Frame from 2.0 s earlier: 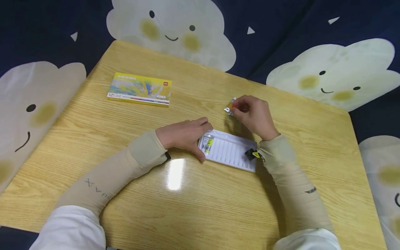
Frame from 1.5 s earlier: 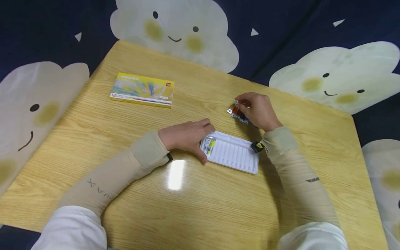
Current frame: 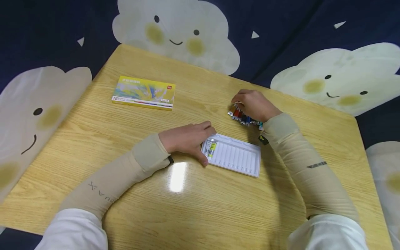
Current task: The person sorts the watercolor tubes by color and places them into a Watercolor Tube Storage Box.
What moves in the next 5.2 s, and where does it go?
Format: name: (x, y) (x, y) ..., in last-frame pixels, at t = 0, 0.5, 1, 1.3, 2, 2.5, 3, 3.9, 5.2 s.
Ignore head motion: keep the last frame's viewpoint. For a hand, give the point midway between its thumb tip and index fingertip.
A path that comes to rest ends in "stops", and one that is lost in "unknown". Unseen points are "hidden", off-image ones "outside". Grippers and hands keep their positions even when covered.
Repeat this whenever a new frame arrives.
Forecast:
ochre yellow paint tube: (233, 110) (231, 110) (228, 110) (226, 108) (233, 99) (233, 105) (233, 113) (230, 126) (219, 148)
right hand: (236, 105) (232, 109) (229, 110) (227, 108) (232, 98) (234, 104) (234, 109) (233, 120) (223, 142)

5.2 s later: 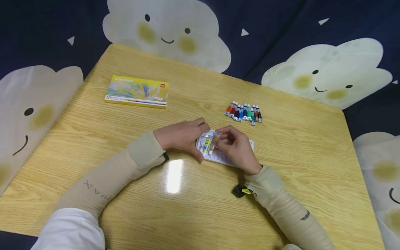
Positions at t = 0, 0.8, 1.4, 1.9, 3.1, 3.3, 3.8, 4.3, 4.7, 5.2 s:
left hand: (209, 146) (208, 147) (208, 147) (208, 147) (208, 137) (208, 137) (207, 137) (207, 136) (209, 146) (208, 147)
right hand: (216, 138) (213, 142) (214, 141) (215, 142) (216, 140) (216, 140) (215, 141) (215, 141) (221, 138) (227, 132)

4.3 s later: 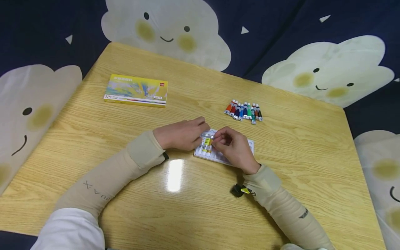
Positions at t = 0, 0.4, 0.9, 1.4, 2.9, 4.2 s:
left hand: (207, 136) (209, 145) stops
right hand: (215, 141) (221, 138) (227, 131) (233, 123) (234, 106) (226, 107)

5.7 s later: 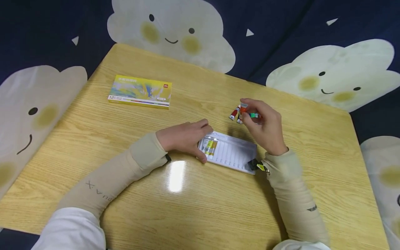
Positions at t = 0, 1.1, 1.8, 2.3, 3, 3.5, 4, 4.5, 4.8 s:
orange paint tube: (242, 112) (234, 129) (225, 141) (219, 148) stops
right hand: (245, 107) (234, 126) (226, 137) (220, 144) (220, 144) (220, 145) stops

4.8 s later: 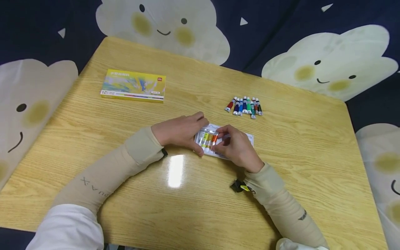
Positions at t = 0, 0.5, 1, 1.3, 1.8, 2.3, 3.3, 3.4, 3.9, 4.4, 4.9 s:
right hand: (217, 141) (216, 140) (214, 137) (207, 140) (202, 143) (207, 139) (232, 113) (234, 110) (236, 104) stops

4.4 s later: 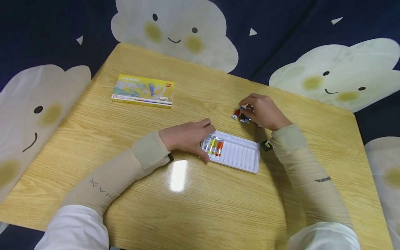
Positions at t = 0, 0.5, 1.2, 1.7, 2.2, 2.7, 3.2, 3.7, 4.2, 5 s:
crimson red paint tube: (238, 113) (237, 113) (235, 111) (234, 106) (237, 108) (236, 122) (234, 129) (234, 134) (230, 141) (226, 148)
right hand: (242, 109) (243, 109) (235, 113) (232, 108) (235, 106) (236, 118) (235, 125) (235, 131) (231, 138) (228, 146)

